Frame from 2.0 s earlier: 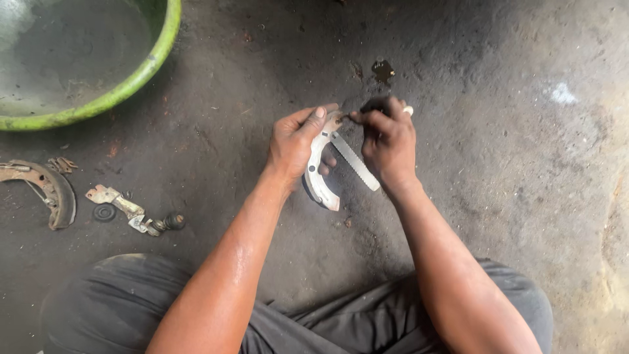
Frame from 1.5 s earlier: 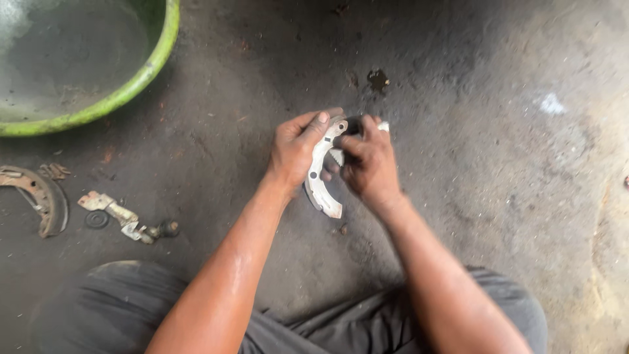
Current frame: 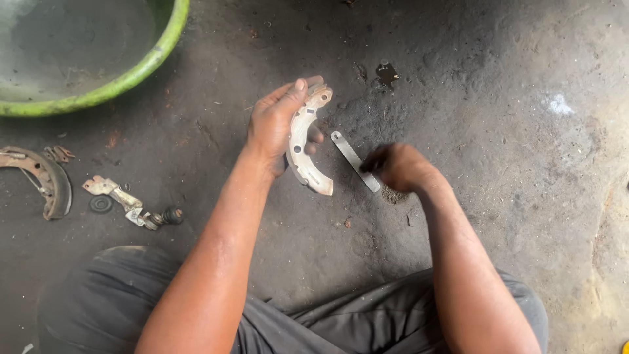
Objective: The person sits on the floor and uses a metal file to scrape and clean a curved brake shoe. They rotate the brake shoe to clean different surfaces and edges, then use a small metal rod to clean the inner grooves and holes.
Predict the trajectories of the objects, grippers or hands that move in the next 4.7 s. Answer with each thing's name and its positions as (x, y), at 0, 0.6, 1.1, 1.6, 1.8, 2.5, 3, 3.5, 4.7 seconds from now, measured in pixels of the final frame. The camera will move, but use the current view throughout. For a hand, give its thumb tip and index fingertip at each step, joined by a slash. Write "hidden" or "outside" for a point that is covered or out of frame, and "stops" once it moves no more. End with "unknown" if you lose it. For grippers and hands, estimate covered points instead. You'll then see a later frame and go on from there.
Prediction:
curved metal brake shoe: (299, 141) (306, 144) (295, 129) (302, 114) (288, 106) (296, 112) (278, 104) (314, 134) (294, 112)
flat metal file blade: (354, 160) (344, 127) (396, 124) (310, 117) (352, 76) (308, 162) (294, 162) (311, 132) hidden
small metal rod: (371, 165) (356, 197) stops
left hand: (305, 84)/(323, 83) (310, 87)/(329, 83) (282, 79)/(303, 63) (282, 81)/(292, 51) (279, 82)/(286, 55) (274, 81)/(304, 62) (254, 73)/(285, 47) (311, 94)/(333, 89) (281, 75)/(311, 55)
right hand: (376, 163)/(361, 159) (371, 138)/(372, 130) (404, 103)/(394, 97) (315, 155)/(336, 111) (369, 121)/(369, 94) (323, 179)/(315, 144) (313, 182)/(306, 148) (338, 154)/(332, 118) (358, 161)/(354, 110)

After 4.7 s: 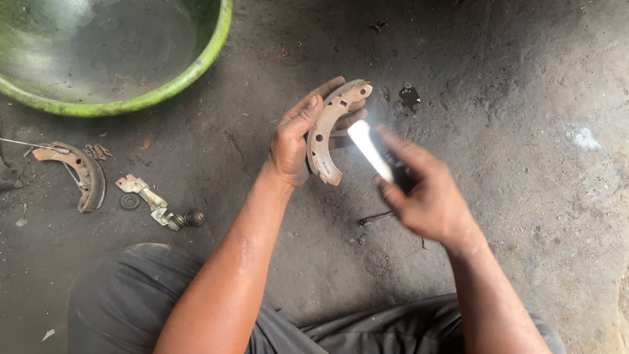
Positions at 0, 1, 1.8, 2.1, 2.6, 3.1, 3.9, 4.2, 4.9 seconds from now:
curved metal brake shoe: (321, 130) (338, 126) (339, 130) (333, 122) (333, 123) (336, 124) (352, 154) (357, 160) (356, 160)
flat metal file blade: (378, 157) (348, 200) (351, 200) (349, 201) (347, 201) (348, 196) (444, 130) (427, 150) (422, 152)
left hand: (313, 95)/(342, 79) (337, 108)/(358, 80) (326, 98)/(350, 78) (322, 96)/(347, 78) (324, 98)/(351, 82) (319, 97)/(346, 83) (346, 122)/(372, 119) (352, 129)/(374, 123) (353, 125)/(376, 121)
right hand: (380, 182)/(380, 133) (342, 211)/(336, 173) (343, 200)/(338, 163) (340, 202)/(335, 165) (341, 202)/(334, 169) (347, 197)/(337, 167) (406, 140)/(392, 137) (387, 143)/(397, 135) (383, 141)/(385, 141)

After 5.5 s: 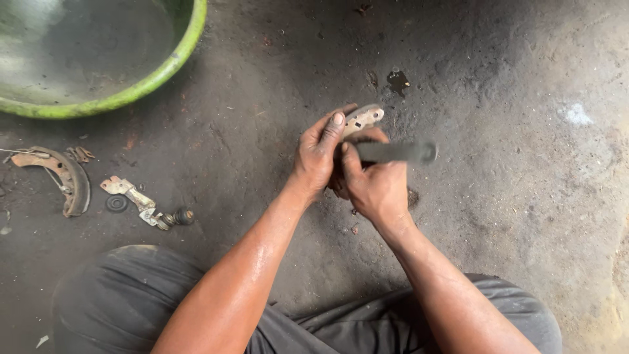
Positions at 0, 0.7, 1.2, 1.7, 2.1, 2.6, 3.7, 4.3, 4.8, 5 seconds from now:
curved metal brake shoe: (348, 133) (373, 155) (350, 152) (344, 149) (328, 132) (338, 148) (349, 147) (304, 121) (334, 139) (342, 144)
flat metal file blade: (390, 152) (438, 137) (417, 134) (410, 128) (432, 115) (404, 124) (404, 124) (395, 128) (414, 124) (401, 136)
left hand: (339, 116)/(358, 109) (370, 125)/(382, 119) (349, 122)/(363, 115) (341, 122)/(357, 116) (321, 101)/(340, 95) (342, 114)/(356, 116) (341, 117)/(353, 113) (291, 86)/(323, 73) (324, 107)/(349, 114) (332, 118)/(354, 121)
right hand: (352, 144)/(357, 141) (385, 141)/(394, 137) (376, 141)/(373, 143) (362, 138)/(362, 138) (389, 119)/(382, 116) (359, 142)/(355, 140) (353, 144)/(354, 141) (365, 161)/(368, 159) (374, 132)/(372, 122) (359, 139)/(361, 137)

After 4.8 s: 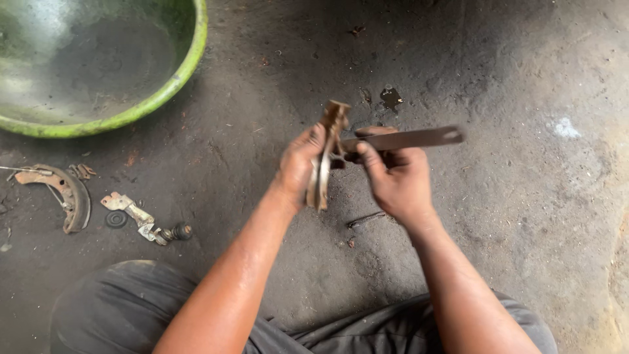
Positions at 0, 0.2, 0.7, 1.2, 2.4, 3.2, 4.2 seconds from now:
curved metal brake shoe: (327, 154) (335, 159) (320, 155) (309, 145) (305, 133) (321, 143) (325, 144)
flat metal file blade: (403, 140) (391, 151) (376, 155) (390, 149) (332, 178) (325, 193) (329, 190)
left hand: (317, 124)/(342, 130) (325, 134)/(347, 136) (319, 130)/(333, 121) (300, 122)/(308, 111) (294, 107)/(316, 109) (319, 125)/(335, 132) (317, 129)/(334, 129)
right hand: (365, 147)/(363, 138) (351, 154)/(353, 152) (338, 177)/(338, 175) (355, 157)/(348, 165) (332, 183)/(325, 165) (314, 198)/(320, 188) (313, 192)/(320, 185)

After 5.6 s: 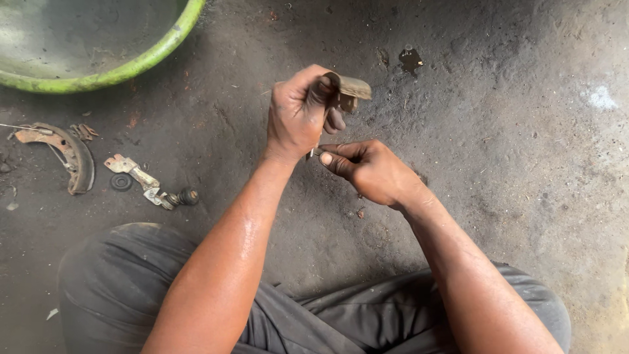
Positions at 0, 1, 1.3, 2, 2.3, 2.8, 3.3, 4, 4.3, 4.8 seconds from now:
curved metal brake shoe: (335, 103) (321, 97) (336, 105) (340, 105) (319, 99) (318, 98) (304, 88) (337, 109) (334, 103) (330, 107)
flat metal file blade: (336, 155) (333, 152) (335, 153) (336, 150) (331, 148) (329, 150) (335, 145) (376, 108) (354, 135) (345, 158)
left hand: (324, 83)/(347, 84) (312, 73)/(338, 74) (327, 84)/(347, 87) (328, 87)/(346, 89) (316, 70)/(340, 74) (311, 68)/(337, 72) (292, 55)/(318, 65) (332, 77)/(347, 103) (326, 76)/(346, 94) (326, 69)/(342, 94)
right hand: (318, 158)/(321, 150) (325, 157)/(330, 146) (323, 157)/(331, 151) (324, 151)/(326, 148) (316, 149)/(325, 138) (317, 155)/(328, 142) (326, 149)/(331, 127) (377, 119)/(375, 92) (353, 139)/(351, 122) (347, 153)/(335, 136)

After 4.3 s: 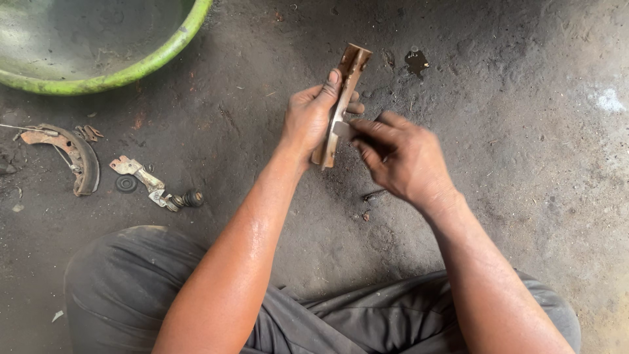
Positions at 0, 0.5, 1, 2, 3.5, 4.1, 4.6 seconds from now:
curved metal brake shoe: (341, 105) (337, 109) (345, 117) (350, 129) (344, 133) (345, 122) (340, 136)
flat metal file blade: (362, 137) (353, 160) (439, 83) (422, 134) (412, 147) (409, 144) (394, 164)
left hand: (333, 77)/(353, 96) (334, 71)/(349, 95) (335, 81)/(358, 82) (364, 92)/(359, 119) (362, 93)/(354, 118) (360, 83)/(356, 109) (358, 88)/(347, 110)
right hand: (361, 141)/(359, 124) (355, 156)/(342, 138) (436, 101)/(438, 80) (376, 120)/(380, 108) (366, 130)/(365, 119) (367, 116)/(365, 106) (371, 131)/(371, 118)

